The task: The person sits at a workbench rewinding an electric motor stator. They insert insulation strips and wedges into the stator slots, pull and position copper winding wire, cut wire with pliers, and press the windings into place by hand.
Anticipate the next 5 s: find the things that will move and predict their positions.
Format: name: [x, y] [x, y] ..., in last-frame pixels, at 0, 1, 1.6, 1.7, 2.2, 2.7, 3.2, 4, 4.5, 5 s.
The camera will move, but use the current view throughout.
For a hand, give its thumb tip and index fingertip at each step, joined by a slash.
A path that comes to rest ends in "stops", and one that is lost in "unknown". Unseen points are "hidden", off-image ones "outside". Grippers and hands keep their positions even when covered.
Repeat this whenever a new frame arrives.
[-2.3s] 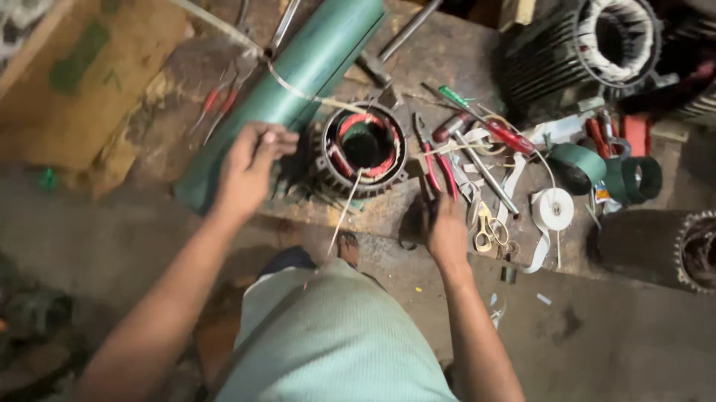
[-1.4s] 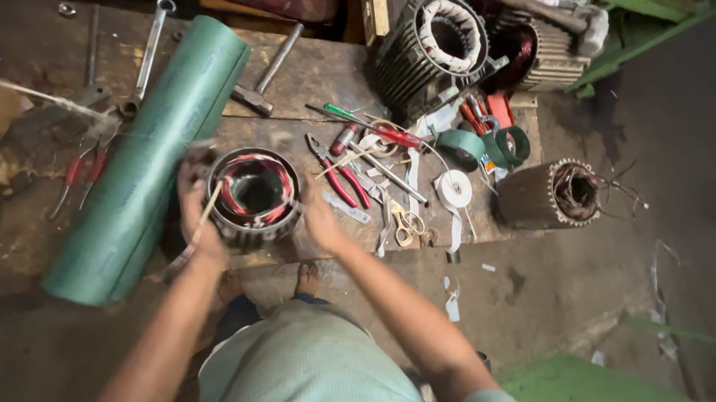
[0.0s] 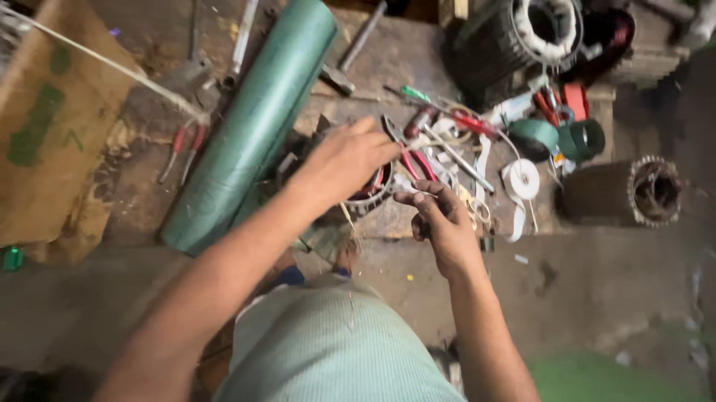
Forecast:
small motor stator with red windings: [356, 173] [345, 163] [365, 148] [364, 149] [364, 151] [364, 157] [347, 165] [349, 159] [352, 162] [345, 164]
thin copper winding wire: [416, 193] [372, 213] hidden hidden hidden hidden [393, 205] [395, 203] [396, 201] [386, 217]
left hand: [385, 161]/[396, 153] [375, 195]/[381, 173] [402, 178]/[406, 161] [403, 178]/[407, 161] [403, 180]/[408, 168] [395, 181]/[402, 164] [379, 195]/[381, 184] [380, 192]/[381, 172] [383, 189]/[381, 170] [372, 196]/[376, 180]
right hand: [421, 198]/[416, 189] [362, 226]/[365, 219] [395, 169]/[407, 157] [410, 161]/[417, 159] [416, 168]/[425, 161] [433, 185]/[427, 186] [402, 219]/[407, 221] [402, 216]/[404, 210] [397, 220]/[397, 216] [397, 227]/[405, 217]

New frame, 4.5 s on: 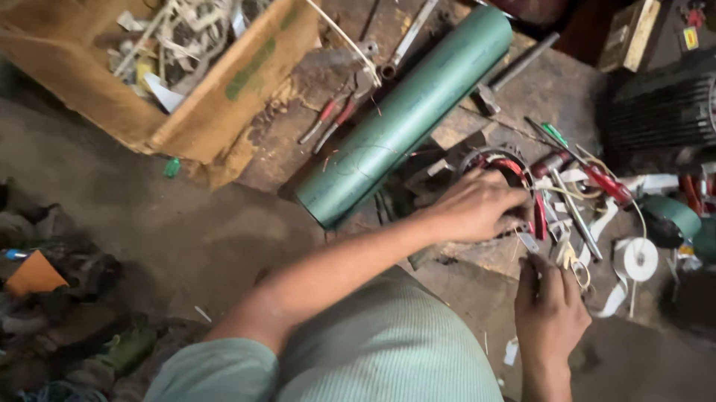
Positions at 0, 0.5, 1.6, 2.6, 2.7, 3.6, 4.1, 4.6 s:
red-handled cutting pliers: [540, 212] [540, 212] [528, 210] [501, 239] [497, 237] [530, 303] [498, 296] [493, 299]
thin copper winding wire: [521, 241] [511, 254] [475, 234] [490, 241] [491, 241] [417, 194] [376, 167] [376, 167]
left hand: [516, 226]/[522, 206] [509, 230]/[519, 216] [494, 246]/[489, 241] [495, 255]/[489, 245] [494, 258]/[488, 248] [429, 158]/[431, 152] [523, 228]/[503, 213] [521, 232]/[505, 216]
right hand: [518, 260]/[516, 256] [521, 268]/[534, 262] [537, 204]/[524, 208] [507, 260]/[506, 242] [500, 257]/[496, 248] [514, 318]/[515, 303] [486, 317]/[494, 309] [468, 333]/[485, 287]

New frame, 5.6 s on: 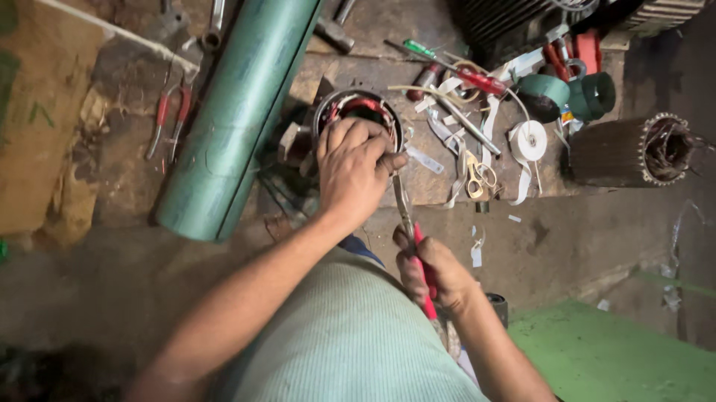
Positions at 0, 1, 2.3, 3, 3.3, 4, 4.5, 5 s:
red-handled cutting pliers: [413, 240] [407, 215] [428, 226] [467, 155] stops
left hand: [404, 158]/[386, 150] [401, 156]/[384, 148] [400, 151]/[381, 147] [389, 161]/[378, 150] [383, 147]/[373, 140] [380, 151]/[369, 151] [377, 155]/[369, 140] [377, 160]/[367, 146]
right hand: [400, 242]/[400, 236] [402, 244]/[415, 215] [414, 232]/[414, 227] [393, 149]/[384, 130] [384, 136]/[376, 130] [387, 131]/[388, 129] [383, 140]/[383, 129] [388, 139]/[387, 129]

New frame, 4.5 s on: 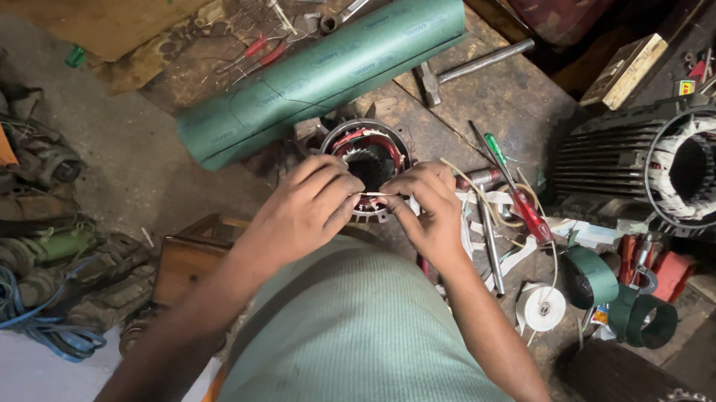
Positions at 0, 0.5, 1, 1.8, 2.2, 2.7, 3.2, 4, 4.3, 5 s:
small motor stator with red windings: [365, 165] [365, 165] [365, 165] [365, 165] [365, 165] [364, 164] [372, 171] [349, 151] stops
large green insulation paper roll: [322, 80] [322, 80] [322, 80] [322, 80] [322, 80] [322, 80] [322, 80] [355, 45] outside [242, 38]
green striped cloth: [278, 187] [278, 187] [278, 187] [278, 187] [278, 187] [278, 187] [278, 187] [278, 187] [286, 195] [298, 202]
left hand: [357, 204]/[359, 186] [356, 209]/[354, 189] [371, 207]/[379, 191] [328, 191]/[329, 172] [342, 209]/[353, 194] [348, 209]/[364, 199] [350, 201]/[385, 185] [267, 126]/[255, 51] [213, 106]/[164, 28] [350, 97]/[361, 90]
right hand: [383, 199]/[389, 189] [387, 201]/[391, 191] [404, 202]/[407, 192] [449, 193]/[455, 184] [399, 193]/[391, 180] [408, 199]/[385, 189] [391, 202]/[381, 185] [413, 254]/[425, 238] [402, 252]/[418, 238] [353, 254]/[376, 245]

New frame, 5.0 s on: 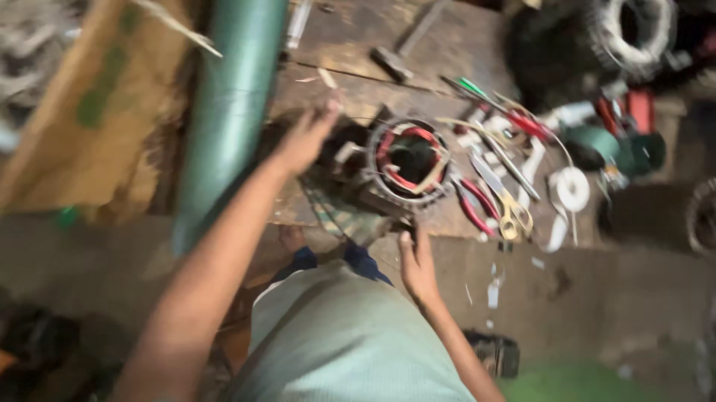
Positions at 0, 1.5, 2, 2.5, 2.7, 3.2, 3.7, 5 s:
thin copper winding wire: hidden hidden [340, 319] [298, 266] [297, 262] hidden hidden [436, 218]
green striped cloth: [347, 218] [385, 189] stops
left hand: [342, 104]/[337, 94] [388, 259]/[386, 251] [344, 298]/[330, 299] [258, 301]/[234, 317] [238, 335]/[245, 341] [296, 226]/[312, 209] [458, 219]/[475, 204] [395, 166]/[406, 150]
right hand: [404, 235]/[413, 217] [456, 169]/[441, 164] [420, 93]/[426, 55] [367, 215]/[344, 207] [362, 210]/[344, 200] [431, 179]/[427, 174] [475, 171]/[469, 168] [675, 345]/[675, 340]

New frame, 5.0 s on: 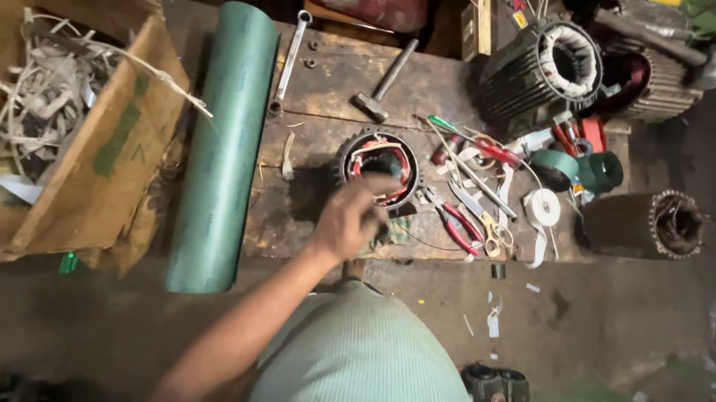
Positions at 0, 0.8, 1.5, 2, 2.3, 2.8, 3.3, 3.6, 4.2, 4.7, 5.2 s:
thin copper winding wire: [425, 242] [409, 101] [432, 129] [390, 111] [378, 106] [368, 102] [368, 102] [442, 236] [428, 199] [426, 185] [436, 200]
left hand: [385, 198]/[392, 183] [393, 17]/[389, 1] outside [335, 168]/[319, 163] [290, 203]/[275, 211] [376, 229]/[343, 209] [339, 197]/[319, 169] [361, 212]/[367, 197] [394, 192]/[393, 183] [398, 176]/[386, 177] [400, 186]/[392, 177]
right hand: [656, 344]/[656, 340] [423, 194]/[410, 166] [504, 148]/[503, 140] [635, 127]/[649, 117] [514, 187]/[518, 170] [437, 225]/[436, 194] [407, 236]/[402, 202] [399, 166]/[391, 139] [439, 204]/[431, 194] [423, 184]/[420, 180] [459, 203]/[454, 200]

